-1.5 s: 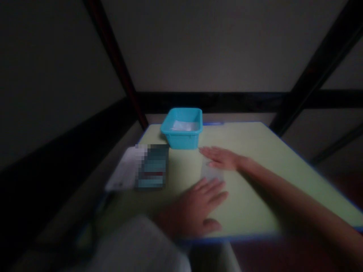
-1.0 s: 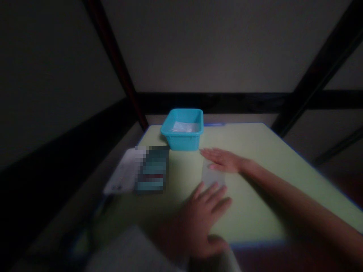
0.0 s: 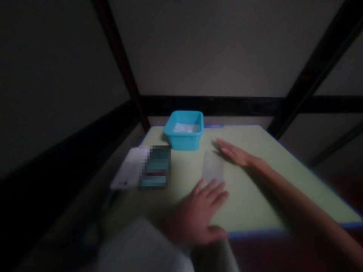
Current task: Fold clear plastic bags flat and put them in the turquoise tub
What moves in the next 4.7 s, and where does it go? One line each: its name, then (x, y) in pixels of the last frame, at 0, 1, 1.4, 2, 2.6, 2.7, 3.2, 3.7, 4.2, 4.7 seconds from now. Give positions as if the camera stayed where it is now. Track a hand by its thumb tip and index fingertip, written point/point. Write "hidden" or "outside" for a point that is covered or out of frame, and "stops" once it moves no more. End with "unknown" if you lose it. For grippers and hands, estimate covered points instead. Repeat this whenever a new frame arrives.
left hand: (230, 241)/(231, 197) (233, 246)/(233, 198) (223, 247)/(229, 201) (198, 195)/(202, 181) (198, 193)/(203, 180) (198, 193)/(203, 180) (199, 192)/(205, 181) (200, 195)/(208, 183) stops
right hand: (221, 152)/(213, 143) (215, 181)/(201, 175) (216, 179)/(201, 173) (222, 169)/(213, 168) (224, 186)/(228, 189) (224, 186)/(229, 190) (224, 186)/(230, 192) (227, 186)/(230, 190) (228, 185)/(232, 189) (227, 186)/(233, 192)

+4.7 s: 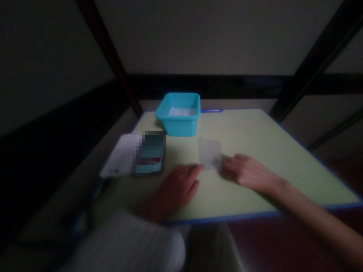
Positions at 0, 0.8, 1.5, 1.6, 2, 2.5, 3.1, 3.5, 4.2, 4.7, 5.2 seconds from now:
clear plastic bag: (210, 154) (211, 158) (211, 164) (211, 165) (210, 166) (209, 159) stops
left hand: (197, 182)/(205, 171) (200, 180)/(206, 172) (203, 184)/(207, 183) (203, 185)/(207, 185) (202, 187)/(205, 171) (200, 169)/(199, 153) (199, 161)/(196, 148) (199, 164)/(196, 149) (201, 165)/(195, 144) (201, 163)/(195, 142) (197, 164)/(199, 152)
right hand: (224, 172)/(230, 177) (227, 180)/(220, 179) (224, 185)/(221, 183) (225, 184)/(221, 183) (224, 180)/(222, 181) (217, 158)/(223, 162) (215, 155)/(221, 159) (217, 154)/(222, 158) (224, 149)/(224, 144) (203, 180)/(204, 154) (203, 180)/(205, 154)

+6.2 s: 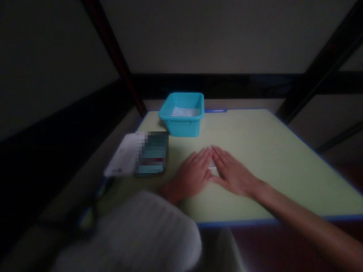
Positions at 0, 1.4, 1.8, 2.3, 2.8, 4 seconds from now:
left hand: (209, 171)/(212, 155) (210, 171)/(212, 153) (217, 181)/(218, 160) (217, 182)/(218, 160) (212, 172)/(213, 153) (214, 169)/(209, 148)
right hand: (208, 180)/(211, 153) (212, 177)/(215, 148) (212, 181)/(212, 153) (212, 183)/(213, 155) (212, 177)/(214, 149) (215, 169)/(214, 149)

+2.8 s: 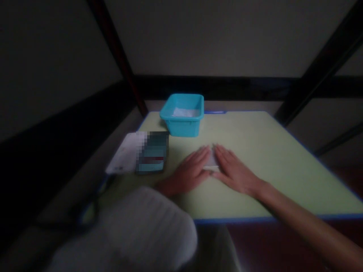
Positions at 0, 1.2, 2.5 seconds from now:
right hand: (210, 176)/(213, 150) (213, 169)/(213, 149) (210, 178)/(210, 153)

